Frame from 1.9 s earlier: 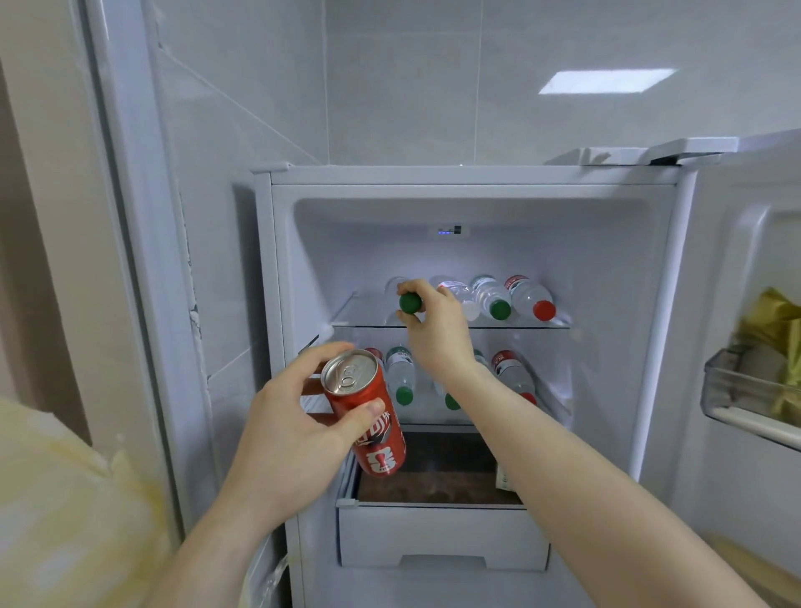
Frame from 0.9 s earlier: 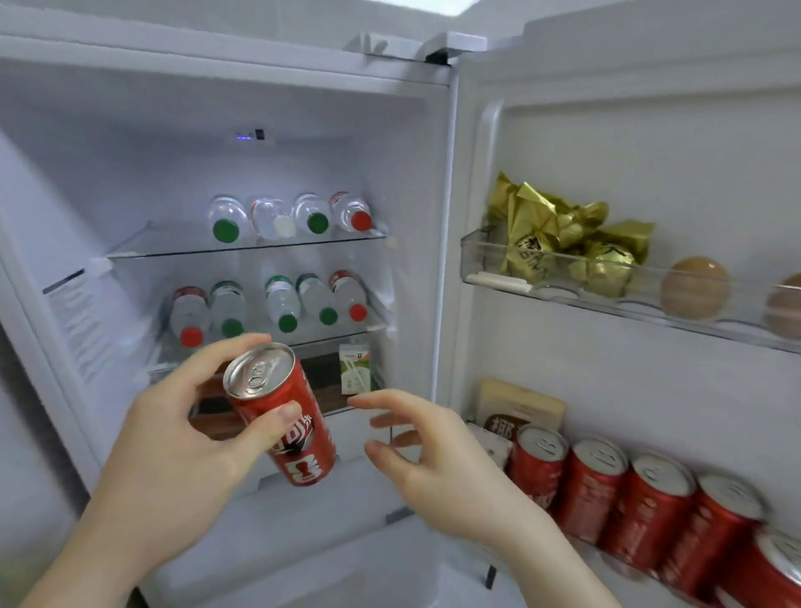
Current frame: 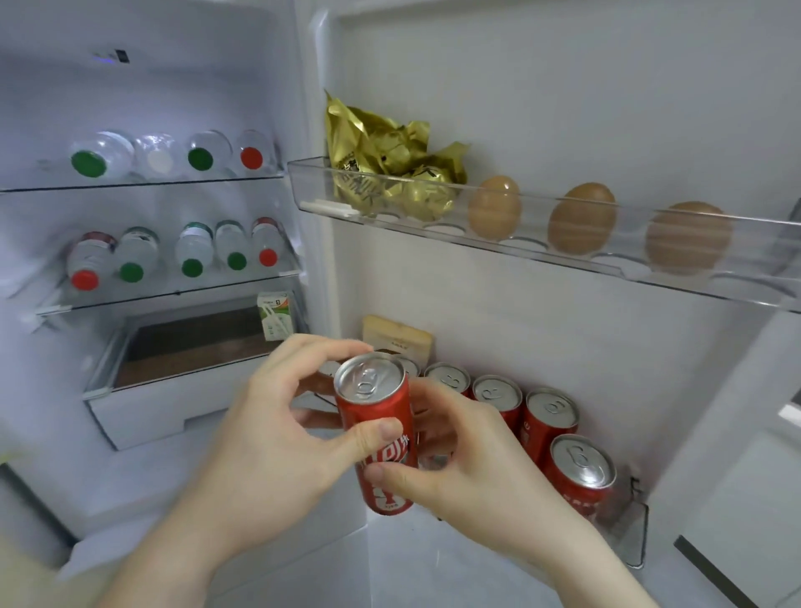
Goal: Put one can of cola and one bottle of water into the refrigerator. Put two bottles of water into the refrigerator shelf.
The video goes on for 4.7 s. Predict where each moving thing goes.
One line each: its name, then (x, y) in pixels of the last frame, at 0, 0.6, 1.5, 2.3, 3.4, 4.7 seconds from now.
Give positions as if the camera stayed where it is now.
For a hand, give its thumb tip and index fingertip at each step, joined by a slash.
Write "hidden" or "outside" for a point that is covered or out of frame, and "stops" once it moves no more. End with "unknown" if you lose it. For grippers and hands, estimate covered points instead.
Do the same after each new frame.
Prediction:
red cola can: (378, 432) (513, 437) (524, 477) (481, 528) hidden hidden
left hand: (401, 436)/(379, 354) (500, 430)/(469, 356) (533, 475)/(502, 400) outside/(59, 600) unknown
right hand: (373, 468)/(378, 399) (552, 483)/(542, 446) (557, 499)/(545, 415) outside/(196, 506) unknown

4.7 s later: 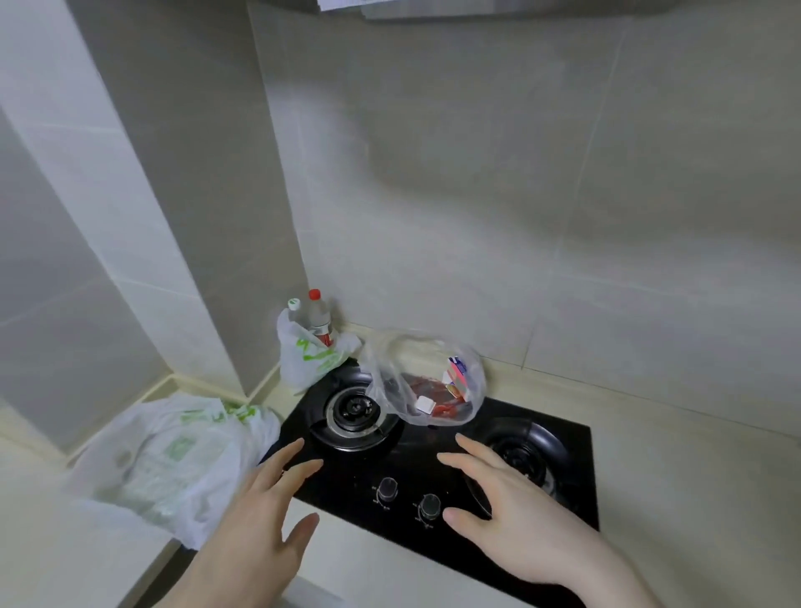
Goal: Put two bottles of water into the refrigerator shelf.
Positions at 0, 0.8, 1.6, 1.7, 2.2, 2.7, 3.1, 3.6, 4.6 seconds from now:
green-label water bottle with white cap: (297, 318) (297, 318) hidden hidden hidden (294, 303) (282, 278) (242, 311) (395, 454)
red-label water bottle with red cap: (319, 321) (319, 321) (319, 321) (319, 321) (319, 323) (327, 314) (326, 281) (319, 337) (477, 560)
left hand: (318, 518)/(326, 460) (260, 395)/(271, 366) (280, 321)/(293, 296) (277, 319)/(296, 296) (283, 313)/(296, 304) (283, 300)/(291, 294) (275, 262)/(283, 249) (249, 278)/(254, 262) (413, 421)/(430, 401)
right hand: (445, 508)/(438, 448) (329, 391)/(333, 361) (305, 328)/(316, 303) (304, 316)/(314, 292) (317, 310)/(312, 296) (324, 291)/(323, 290) (317, 257)/(321, 251) (304, 296)/(305, 285) (480, 534)/(481, 516)

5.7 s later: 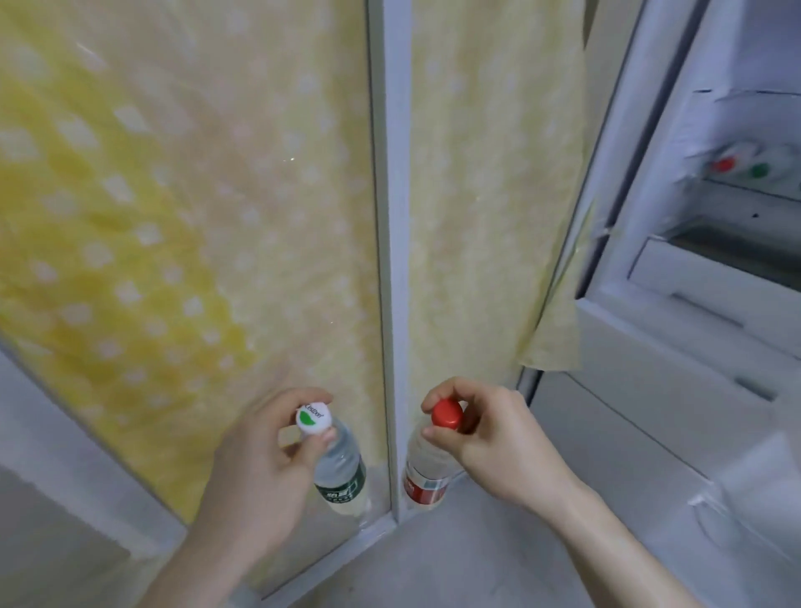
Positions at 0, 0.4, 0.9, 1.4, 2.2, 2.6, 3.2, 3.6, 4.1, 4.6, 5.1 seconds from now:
green-label water bottle with white cap: (337, 466) (440, 372) (588, 301) (665, 245) (740, 60) (755, 37) (781, 56) (790, 58) (794, 56) (796, 56) (784, 54)
red-label water bottle with red cap: (432, 460) (539, 409) (680, 332) (750, 268) (793, 115) outside (799, 94) outside (790, 133) (791, 139) (777, 122)
left hand: (329, 434)/(335, 410) (441, 346)/(451, 327) (579, 272)/(596, 251) (647, 223)/(649, 211) (717, 60)/(710, 49) (750, 40)/(742, 31) (787, 69)/(777, 57) (799, 67)/(798, 59) outside/(800, 60) (799, 66)/(799, 60) (765, 91)/(781, 78)
right hand: (424, 429)/(430, 415) (540, 381)/(548, 373) (680, 312)/(694, 306) (766, 248)/(775, 243) outside outside outside outside (780, 154)/(782, 146) (764, 183)/(758, 172) (736, 186)/(742, 173)

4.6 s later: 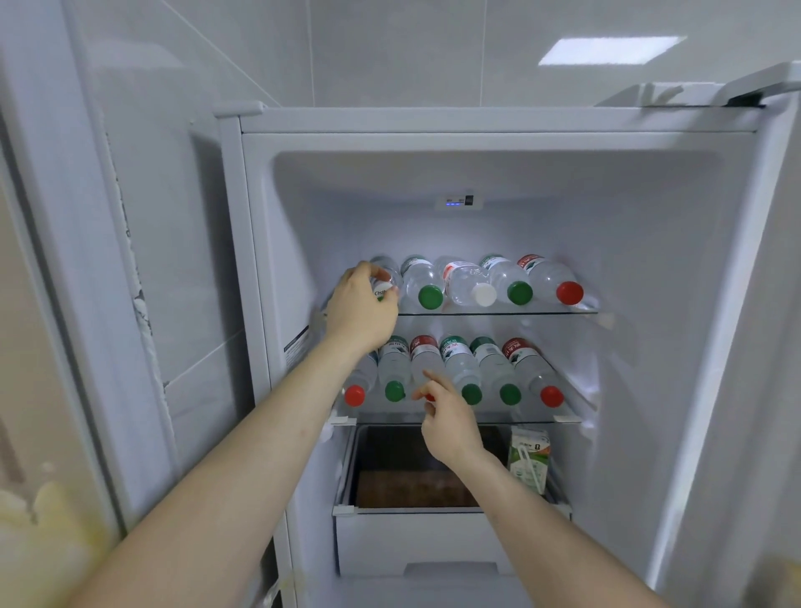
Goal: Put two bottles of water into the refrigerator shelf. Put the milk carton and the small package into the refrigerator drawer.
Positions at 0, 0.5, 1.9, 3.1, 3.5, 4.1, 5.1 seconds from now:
left hand: (392, 286)/(386, 277) (387, 333)/(393, 311) unknown
right hand: (426, 410)/(413, 399) (423, 461)/(416, 436) unknown

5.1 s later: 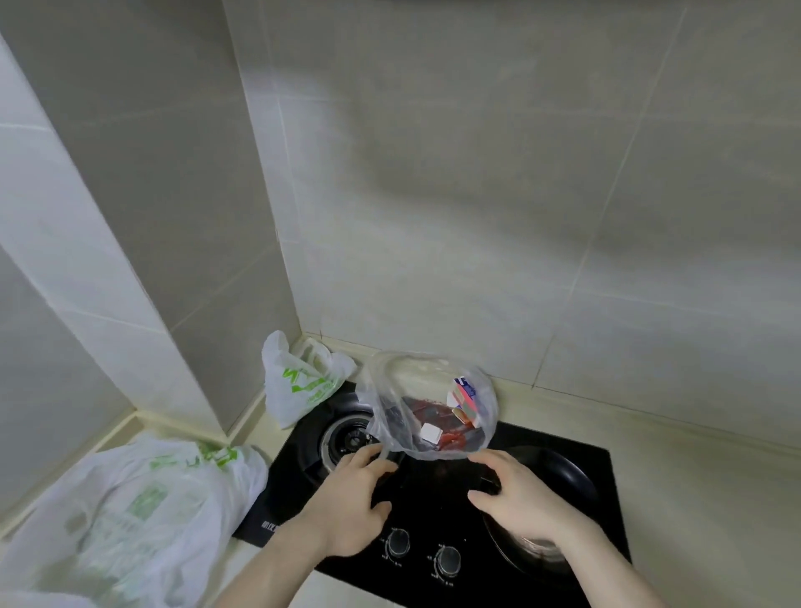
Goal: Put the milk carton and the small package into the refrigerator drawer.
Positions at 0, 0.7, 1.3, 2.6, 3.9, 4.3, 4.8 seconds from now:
pink and white milk carton: (466, 401) (465, 397) (468, 400) (526, 430) (541, 437) (537, 434) (532, 428)
left hand: (387, 502)/(396, 457) (362, 448)/(381, 435) (367, 439)/(381, 428) (439, 425)/(448, 409) (455, 405)/(459, 389) (448, 396)/(456, 387) (443, 395)/(442, 395)
right hand: (468, 490)/(466, 449) (469, 424)/(463, 404) (465, 404)/(475, 394) (510, 440)/(532, 431) (532, 448)/(553, 435) (527, 444)/(550, 430) (523, 439)/(543, 425)

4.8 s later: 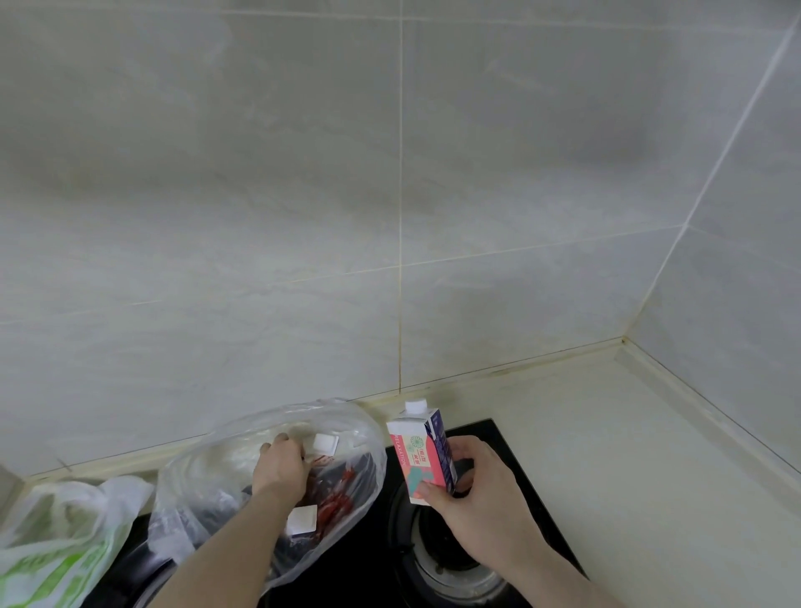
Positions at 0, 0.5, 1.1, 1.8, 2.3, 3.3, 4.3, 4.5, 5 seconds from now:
pink and white milk carton: (422, 454) (435, 477) (543, 519) outside outside hidden hidden hidden hidden
small blue and white packet: hidden (312, 477) (412, 586) outside outside hidden hidden hidden hidden
left hand: (300, 457)/(299, 458) (303, 486)/(311, 483) (413, 585)/(418, 592) outside outside unknown
right hand: (420, 485)/(435, 452) (435, 515)/(448, 477) (560, 573)/(557, 509) outside outside unknown

